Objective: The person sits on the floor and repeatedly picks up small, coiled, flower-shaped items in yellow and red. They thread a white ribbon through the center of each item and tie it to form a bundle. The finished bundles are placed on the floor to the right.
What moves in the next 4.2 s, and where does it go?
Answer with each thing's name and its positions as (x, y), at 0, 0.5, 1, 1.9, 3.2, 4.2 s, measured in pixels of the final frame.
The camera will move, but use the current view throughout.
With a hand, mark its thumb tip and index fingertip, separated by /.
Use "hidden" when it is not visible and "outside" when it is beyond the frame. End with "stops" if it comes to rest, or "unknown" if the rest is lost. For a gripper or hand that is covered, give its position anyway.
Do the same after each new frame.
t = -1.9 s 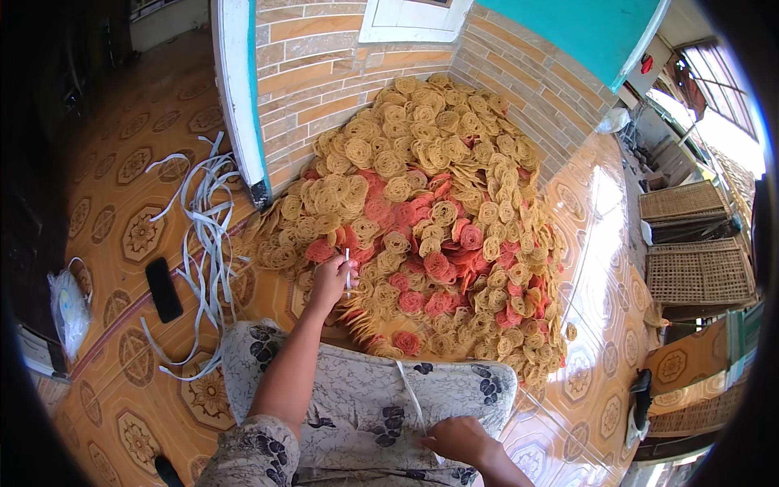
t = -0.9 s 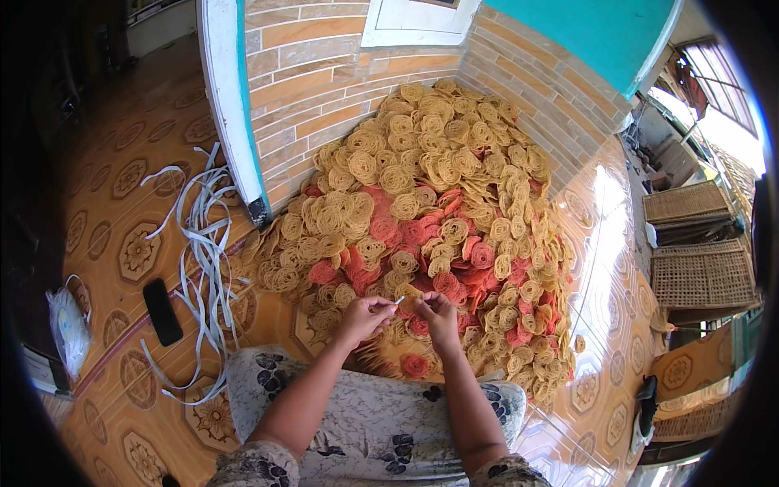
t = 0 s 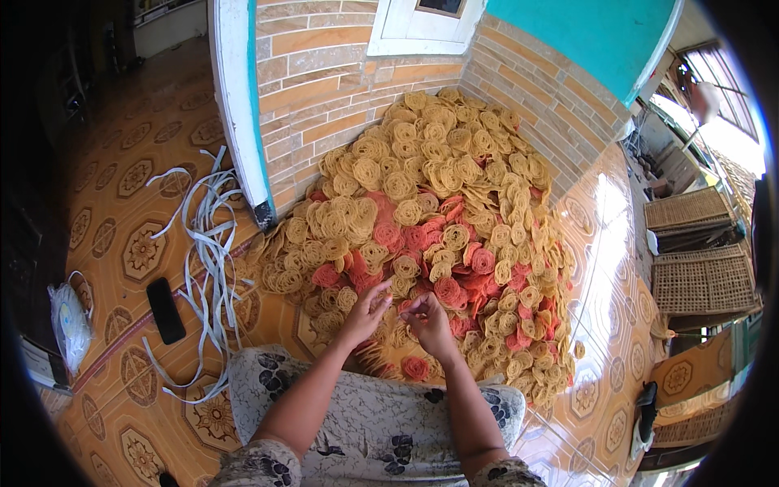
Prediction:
yellow coiled cracker: hidden (406, 267) (393, 271) (391, 295) hidden hidden
right hand: (405, 313)/(413, 308) (407, 277)/(418, 263) (394, 278)/(396, 268) (398, 297)/(403, 290) (401, 289)/(406, 288) (426, 291)/(432, 285)

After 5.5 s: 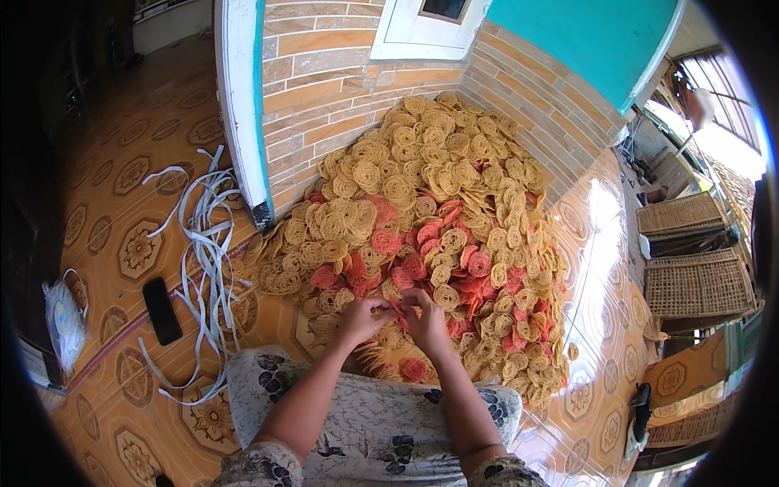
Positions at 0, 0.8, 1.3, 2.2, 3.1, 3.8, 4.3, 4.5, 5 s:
red coiled cracker: (478, 264) (483, 273) (399, 292) hidden hidden hidden hidden hidden hidden
left hand: (392, 306)/(390, 302) (383, 299)/(382, 297) (390, 307)/(389, 304) (379, 308)/(377, 306) (384, 323)/(381, 323) (394, 326)/(394, 327) (389, 315)/(387, 311) (393, 316)/(390, 309) (385, 318)/(381, 318)
right hand: (407, 306)/(407, 294) (479, 275)/(477, 268) (409, 300)/(405, 296) (396, 303)/(402, 296) (393, 344)/(394, 331) (402, 322)/(400, 318) (405, 319)/(409, 308) (403, 309)/(410, 301) (407, 312)/(407, 307)

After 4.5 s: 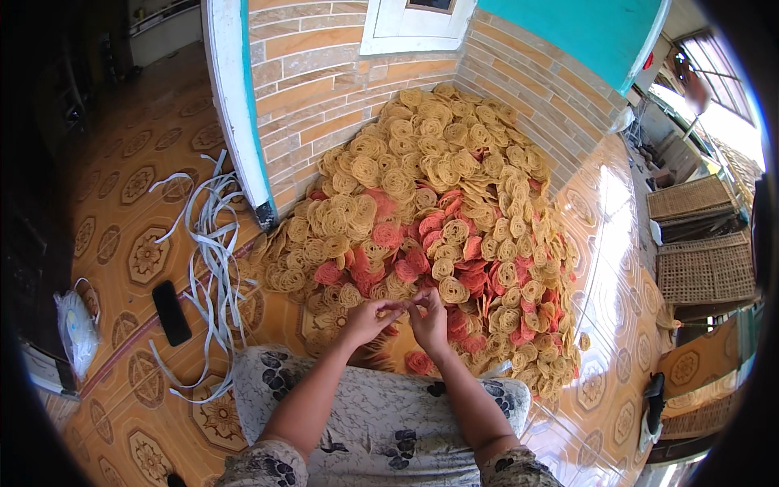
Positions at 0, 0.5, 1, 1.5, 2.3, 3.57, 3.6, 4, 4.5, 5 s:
yellow coiled cracker: hidden hidden hidden hidden (441, 271) (441, 273) (442, 273) (416, 290) (401, 297) (398, 302)
right hand: (407, 302)/(414, 294) (412, 305)/(412, 301) (405, 312)/(405, 305) (413, 302)/(413, 304) (444, 297)/(450, 287) (431, 287)/(439, 276) (440, 282)/(448, 269) (422, 293)/(424, 289) (411, 302)/(415, 297) (409, 305)/(411, 299)

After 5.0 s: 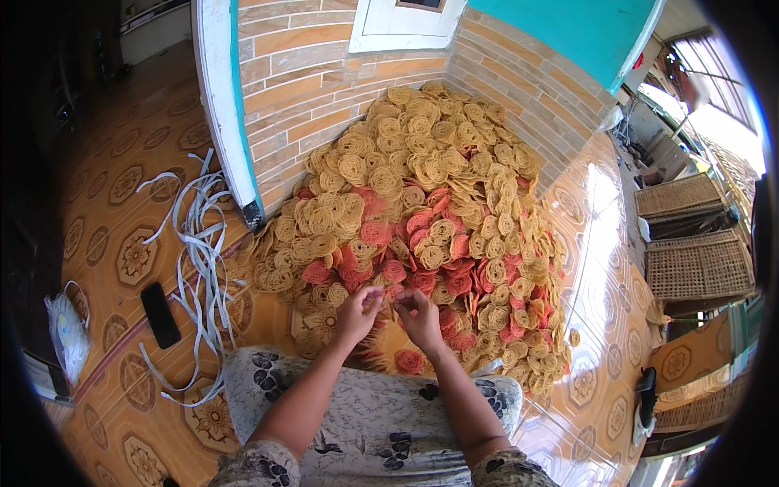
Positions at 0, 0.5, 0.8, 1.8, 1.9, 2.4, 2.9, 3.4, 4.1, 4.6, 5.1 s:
yellow coiled cracker: hidden hidden hidden (407, 309) (410, 314) (396, 297) hidden hidden hidden hidden hidden
left hand: (385, 297)/(382, 291) (390, 309)/(388, 306) (385, 308)/(384, 307) (388, 311)/(387, 310) (387, 312)/(386, 311) (386, 311)/(384, 310) (390, 302)/(385, 292) (388, 306)/(385, 303) (387, 308)/(383, 307) (384, 308)/(380, 305) (389, 314)/(389, 309)
right hand: (398, 304)/(400, 297) (447, 297)/(449, 285) (418, 297)/(419, 295) (415, 306)/(416, 303) (414, 312)/(414, 307) (404, 304)/(410, 303) (400, 308)/(403, 301) (418, 312)/(430, 303) (407, 301)/(410, 298) (396, 308)/(397, 304) (400, 305)/(408, 301)

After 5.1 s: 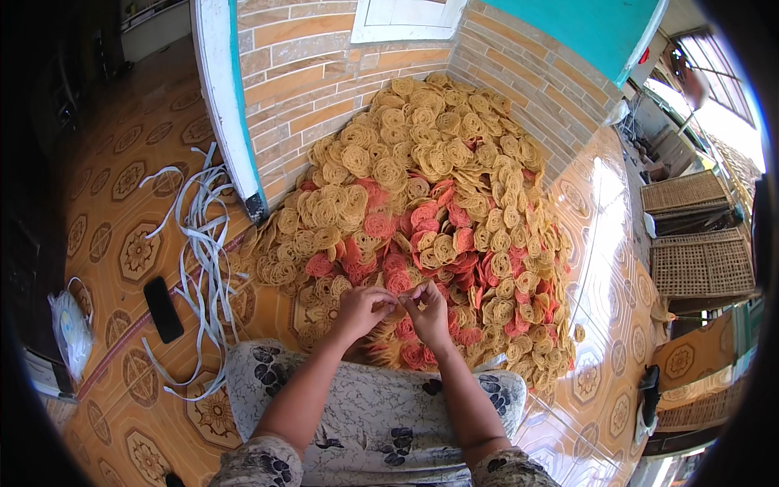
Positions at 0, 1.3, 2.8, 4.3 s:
white ribbon strung with coiled crackers: (381, 345) (382, 343) (383, 343) (370, 331)
left hand: (393, 307)/(392, 302) (392, 298)/(392, 296) (394, 305)/(391, 300) (388, 291)/(386, 295)

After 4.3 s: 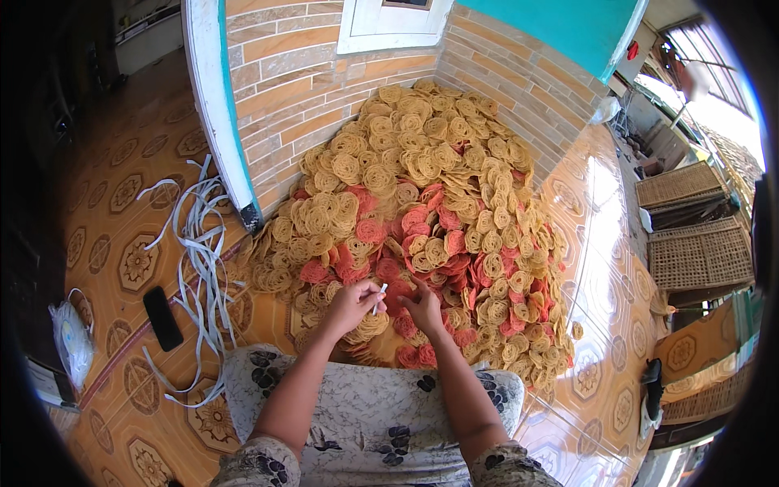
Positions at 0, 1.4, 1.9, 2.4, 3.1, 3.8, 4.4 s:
white ribbon strung with coiled crackers: (365, 335) (361, 346) (362, 346) (362, 344) (353, 334) (335, 310) (347, 298)
left hand: (381, 295)/(380, 299) (382, 297)/(381, 299) (381, 296)/(380, 295) (375, 288)/(372, 275) (337, 290)/(330, 291) (286, 249)/(280, 259) (281, 177)/(274, 190)
right hand: (401, 300)/(412, 285) (396, 288)/(401, 286) (394, 294)/(395, 286) (395, 298)/(399, 288) (455, 373)/(456, 366) (448, 354)/(448, 356) (438, 363)/(429, 362)

